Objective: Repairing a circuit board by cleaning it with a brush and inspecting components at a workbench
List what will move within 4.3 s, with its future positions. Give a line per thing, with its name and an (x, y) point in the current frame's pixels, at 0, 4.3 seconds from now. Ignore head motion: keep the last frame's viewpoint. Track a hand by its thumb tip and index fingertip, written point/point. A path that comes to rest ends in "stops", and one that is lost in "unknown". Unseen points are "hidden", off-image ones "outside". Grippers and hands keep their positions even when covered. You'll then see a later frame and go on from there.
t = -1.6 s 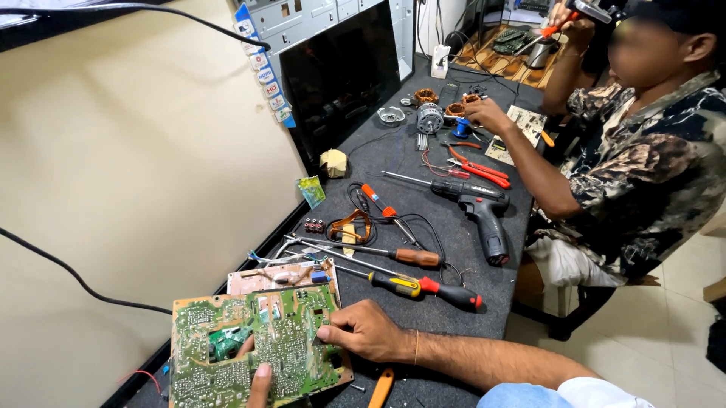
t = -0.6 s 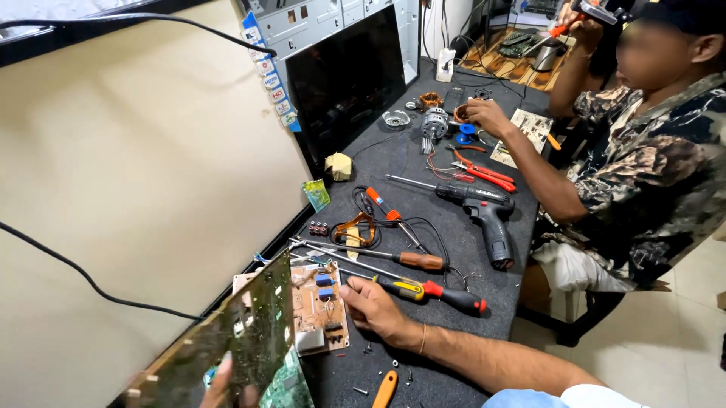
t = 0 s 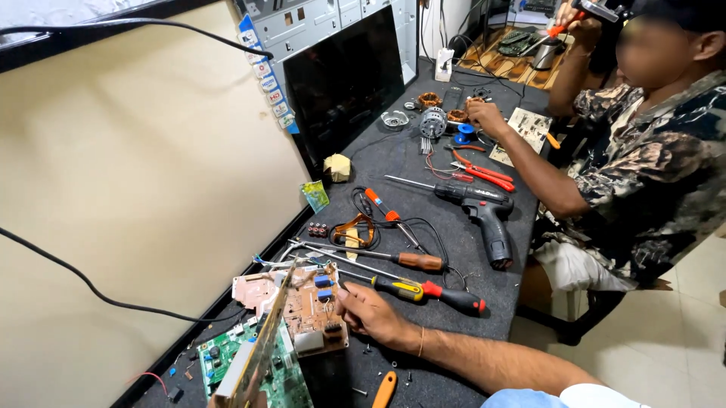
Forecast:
large green circuit board with cutout: (261, 340) (207, 352)
left hand: (263, 386)/(248, 355) (211, 383)/(204, 363)

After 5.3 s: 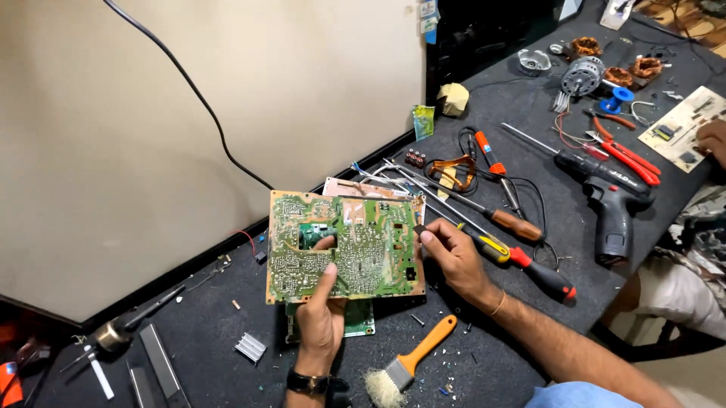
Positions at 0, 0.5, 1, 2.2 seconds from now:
large green circuit board with cutout: (346, 247) (353, 254) (355, 253) (360, 258)
scraper blade with taped handle: (421, 230) (408, 243) hidden hidden
left hand: (336, 266)/(327, 236) (348, 269)/(345, 247) (352, 273)/(351, 259) (359, 272)/(355, 249)
right hand: (423, 234)/(422, 244) (414, 243)/(422, 252) stops

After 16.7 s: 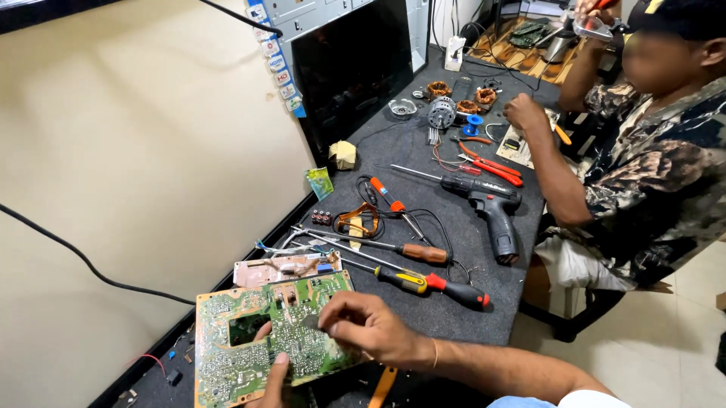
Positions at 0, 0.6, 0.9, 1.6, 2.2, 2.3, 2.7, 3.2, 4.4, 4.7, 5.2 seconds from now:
scraper blade with taped handle: (318, 323) (348, 281) (366, 263) (361, 291) (361, 288) (356, 287) (356, 291) (356, 295) (357, 293) (357, 295) (356, 300)
right hand: (326, 328)/(322, 325) (348, 288)/(331, 275) (352, 266)/(349, 275) (347, 294)/(342, 298) (345, 291)/(343, 295) (342, 291)/(338, 292) (341, 295)/(336, 298) (340, 298)/(335, 303) stops

